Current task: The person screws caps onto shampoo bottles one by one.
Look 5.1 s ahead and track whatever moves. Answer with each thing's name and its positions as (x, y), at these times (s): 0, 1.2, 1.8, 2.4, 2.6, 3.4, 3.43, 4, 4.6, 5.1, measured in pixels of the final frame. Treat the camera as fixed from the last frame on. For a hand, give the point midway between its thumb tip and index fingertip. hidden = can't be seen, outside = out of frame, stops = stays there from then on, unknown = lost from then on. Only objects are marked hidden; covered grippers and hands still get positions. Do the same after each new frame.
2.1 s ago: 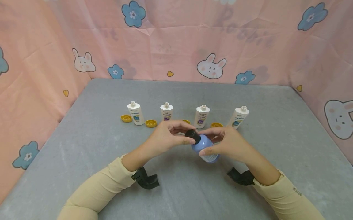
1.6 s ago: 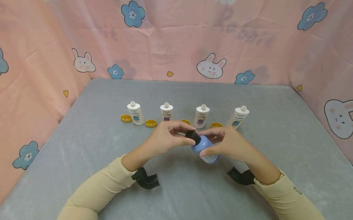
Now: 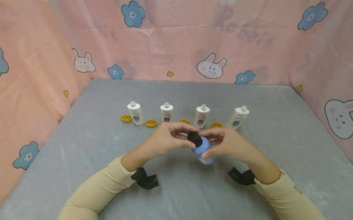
blue bottle with black cap: (202, 148) (196, 146) (191, 145) (187, 144) stops
left hand: (201, 139) (200, 137) (196, 135) (194, 134) (193, 134) (194, 137) (194, 138) (195, 132) (213, 134) (229, 131)
right hand: (204, 145) (200, 142) (200, 140) (201, 139) (201, 138) (202, 137) (203, 137) (208, 132) (220, 122) (241, 108)

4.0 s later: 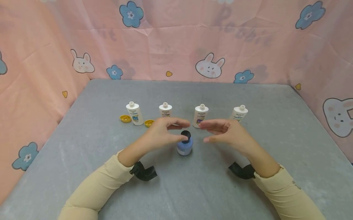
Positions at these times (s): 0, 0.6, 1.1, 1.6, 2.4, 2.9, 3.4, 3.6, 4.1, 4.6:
left hand: (194, 132) (211, 134) (227, 131) (232, 125) (230, 123) unknown
right hand: (206, 131) (219, 121) (239, 107) (254, 99) (247, 106) (242, 110) (241, 112) (241, 112) (239, 113) (237, 115)

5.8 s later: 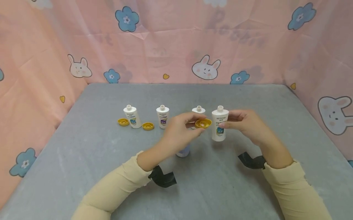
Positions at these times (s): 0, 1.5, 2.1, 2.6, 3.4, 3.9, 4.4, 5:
white shampoo bottle with teal label: (220, 124) (213, 129) (213, 131) (212, 134) (212, 137) (212, 139) stops
yellow oval bottle cap: (203, 123) (191, 118) (190, 117) (192, 118) (195, 124) (196, 127) stops
left hand: (210, 125) (196, 120) (195, 118) (197, 118) (199, 123) (200, 126) (201, 128) (201, 123)
right hand: (222, 120) (212, 123) (212, 126) (210, 129) (209, 133) stops

